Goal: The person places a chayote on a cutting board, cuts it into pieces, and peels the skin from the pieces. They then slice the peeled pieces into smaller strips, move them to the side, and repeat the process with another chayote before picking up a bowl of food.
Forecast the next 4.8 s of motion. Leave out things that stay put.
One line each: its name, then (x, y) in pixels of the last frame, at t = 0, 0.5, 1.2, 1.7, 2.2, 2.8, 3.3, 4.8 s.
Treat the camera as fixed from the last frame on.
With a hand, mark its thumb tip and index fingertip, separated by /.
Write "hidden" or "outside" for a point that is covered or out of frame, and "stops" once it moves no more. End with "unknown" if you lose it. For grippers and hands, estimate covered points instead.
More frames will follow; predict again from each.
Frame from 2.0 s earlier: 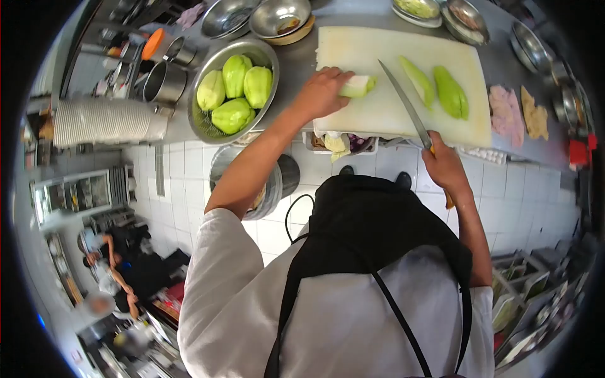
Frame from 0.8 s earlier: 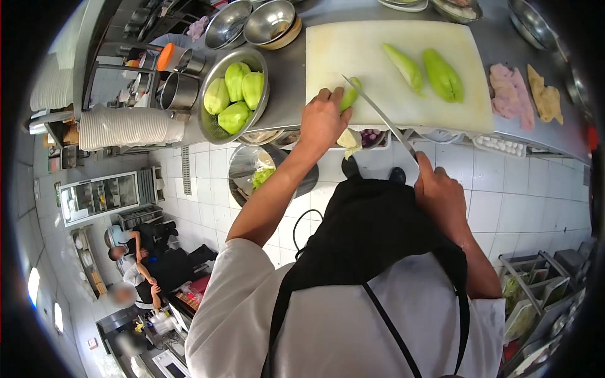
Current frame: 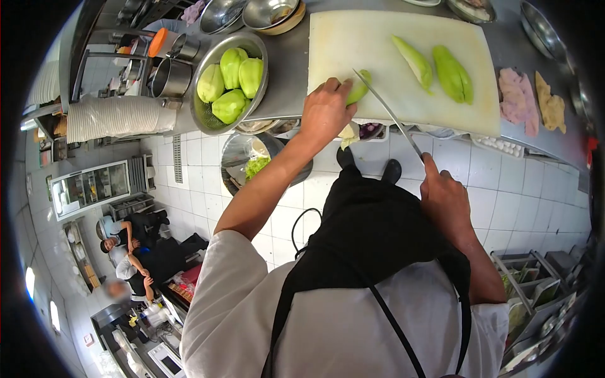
knife with orange handle: (403, 130) (401, 115) (395, 136) (390, 126) (404, 102) (386, 114) (385, 108) (409, 103)
chayote wedge: (356, 89) (356, 89) (341, 91) (342, 93) (334, 95) (330, 94) (325, 89) (323, 79)
left hand: (351, 106)/(349, 81) (349, 105)/(349, 81) (348, 103)/(340, 90) (348, 104)/(341, 91) (340, 101)/(337, 101) (331, 90)/(331, 94) (320, 81)/(319, 86) (373, 81)/(363, 65)
right hand: (429, 182)/(428, 156) (424, 158)/(422, 137) (424, 186)/(422, 159) (420, 170)/(417, 146) (419, 144)/(420, 123) (411, 155)/(409, 137) (407, 149)/(407, 133) (425, 144)/(428, 124)

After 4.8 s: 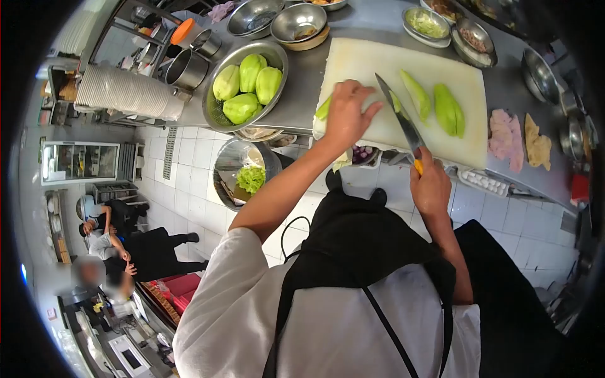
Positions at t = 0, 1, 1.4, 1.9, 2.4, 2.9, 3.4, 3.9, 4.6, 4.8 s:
knife with orange handle: (406, 130) (390, 84) (395, 91) stops
chayote wedge: (325, 108) (325, 108) (325, 108) (325, 108) (325, 108) (325, 108) (325, 108) (325, 108) (341, 97) (342, 96)
stacked steel bowls of minced meat: (475, 43) (475, 43) (475, 43) (475, 43) (475, 43) (475, 43) (492, 54) stops
left hand: (379, 107)/(373, 91) (325, 113)/(322, 107) (285, 125)/(285, 121) (295, 129)/(294, 124) (317, 130)/(313, 123) (319, 127)/(315, 121) (312, 132)/(308, 127) (316, 126)/(312, 121) (339, 111)/(327, 92) (341, 108)/(331, 88)
right hand: (416, 167)/(421, 150) (399, 114)/(402, 99) (399, 76)/(400, 76) (385, 57)/(386, 57) (442, 52)/(441, 53) (494, 69)/(490, 68) (506, 76)/(503, 76) (502, 76)/(500, 75) (400, 102)/(402, 92) (400, 116)/(403, 104)

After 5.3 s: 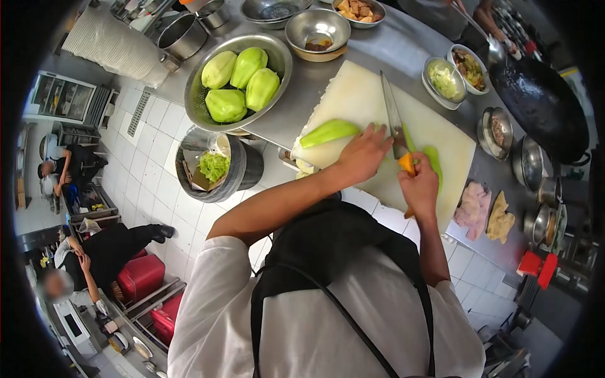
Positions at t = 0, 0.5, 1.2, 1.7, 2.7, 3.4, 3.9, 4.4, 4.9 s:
knife with orange handle: (399, 142) (415, 142) (393, 149) (369, 142) (382, 135) (377, 159) (371, 165) (366, 166) (379, 181)
chayote wedge: (330, 133) (330, 133) (330, 133) (339, 130) (334, 116) (326, 119) (330, 114) (338, 115) (347, 117)
left hand: (375, 157)/(387, 140) (375, 163)/(375, 158) (194, 165)/(178, 155) (328, 153)/(329, 126) (328, 127)/(328, 116) (321, 128)/(317, 110) (323, 103)/(319, 90) (345, 130)/(322, 102) (335, 130)/(336, 112)
right hand: (404, 173)/(413, 157) (419, 173)/(426, 157) (387, 177)/(395, 156) (360, 168)/(373, 157) (378, 155)/(386, 147) (375, 177)/(378, 182) (376, 187)/(382, 182) (371, 193)/(377, 190) (378, 194)/(379, 199)

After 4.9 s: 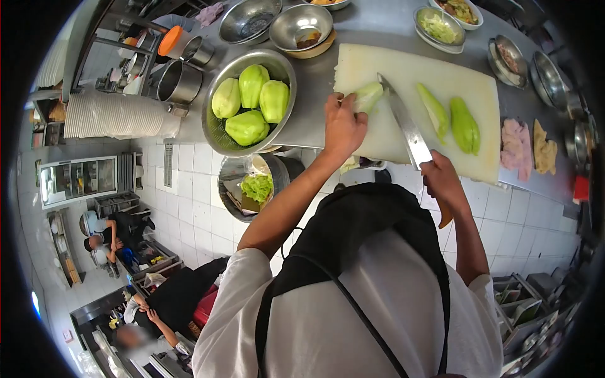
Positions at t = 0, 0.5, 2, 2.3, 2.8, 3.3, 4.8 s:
knife with orange handle: (418, 149) (411, 129) (413, 95) (413, 107) (400, 95) (410, 104) (410, 104)
left hand: (358, 114)/(352, 96) (364, 109)/(355, 93) (360, 116)/(357, 98) (364, 109)/(360, 91) (364, 110)/(358, 92) (365, 114)/(361, 96) (303, 230)/(302, 232)
right hand: (421, 163)/(423, 168) (411, 134)/(415, 147) (419, 120)/(425, 110) (415, 121)/(418, 132) (406, 123)/(413, 116) (452, 93)/(451, 95) (466, 30)/(464, 32)

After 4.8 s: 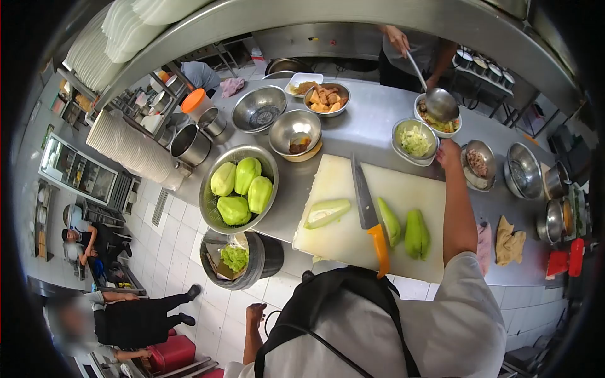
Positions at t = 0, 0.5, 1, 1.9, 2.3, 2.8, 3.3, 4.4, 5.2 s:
white bowl of stir-fry: (438, 116) (438, 116) (437, 113) (433, 90) (337, 115) (168, 284) outside outside hidden
left hand: (265, 305)/(264, 306) (267, 301)/(265, 302) (267, 313)/(264, 315) (274, 330)/(271, 331) (277, 341)/(274, 341) outside outside outside outside/(283, 370)
right hand: (442, 139)/(440, 140) (443, 137)/(443, 140) (441, 127)/(440, 127) (450, 109)/(444, 108) (375, 128)/(370, 129) (180, 275)/(183, 275) (163, 376)/(166, 374) outside outside

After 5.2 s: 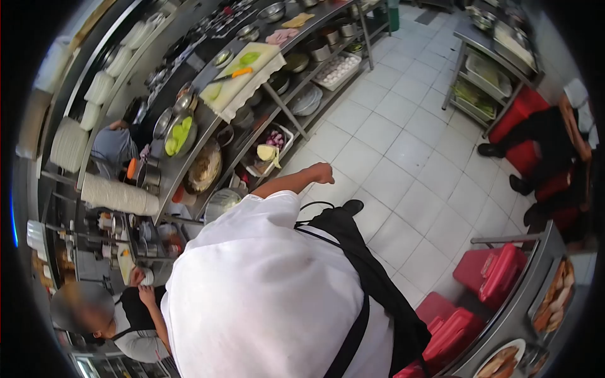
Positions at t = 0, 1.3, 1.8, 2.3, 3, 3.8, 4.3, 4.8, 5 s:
stacked steel bowl with brown sauce: (184, 100) (184, 100) (184, 100) (184, 100) (184, 100) (182, 104) (185, 96) (196, 77) (200, 71)
steel bowl of fried pieces: (184, 95) (184, 95) (184, 95) (184, 95) (184, 95) (184, 94) (196, 76) (217, 51) (221, 48)
left hand: (333, 183)/(325, 179) (249, 170)/(248, 176) (251, 146)/(248, 155) (219, 115)/(214, 119) (190, 94)/(189, 108) (185, 106)/(184, 116) (188, 103)/(186, 110) (197, 82)/(194, 90) (203, 74)/(199, 82)
right hand: (445, 308)/(439, 312) (289, 48)/(294, 45) (277, 39)/(282, 38) (273, 30)/(276, 31) (228, 66)/(227, 66) (192, 89)/(194, 89) (204, 70)/(204, 70) (226, 47)/(227, 47) (230, 43)/(231, 44)

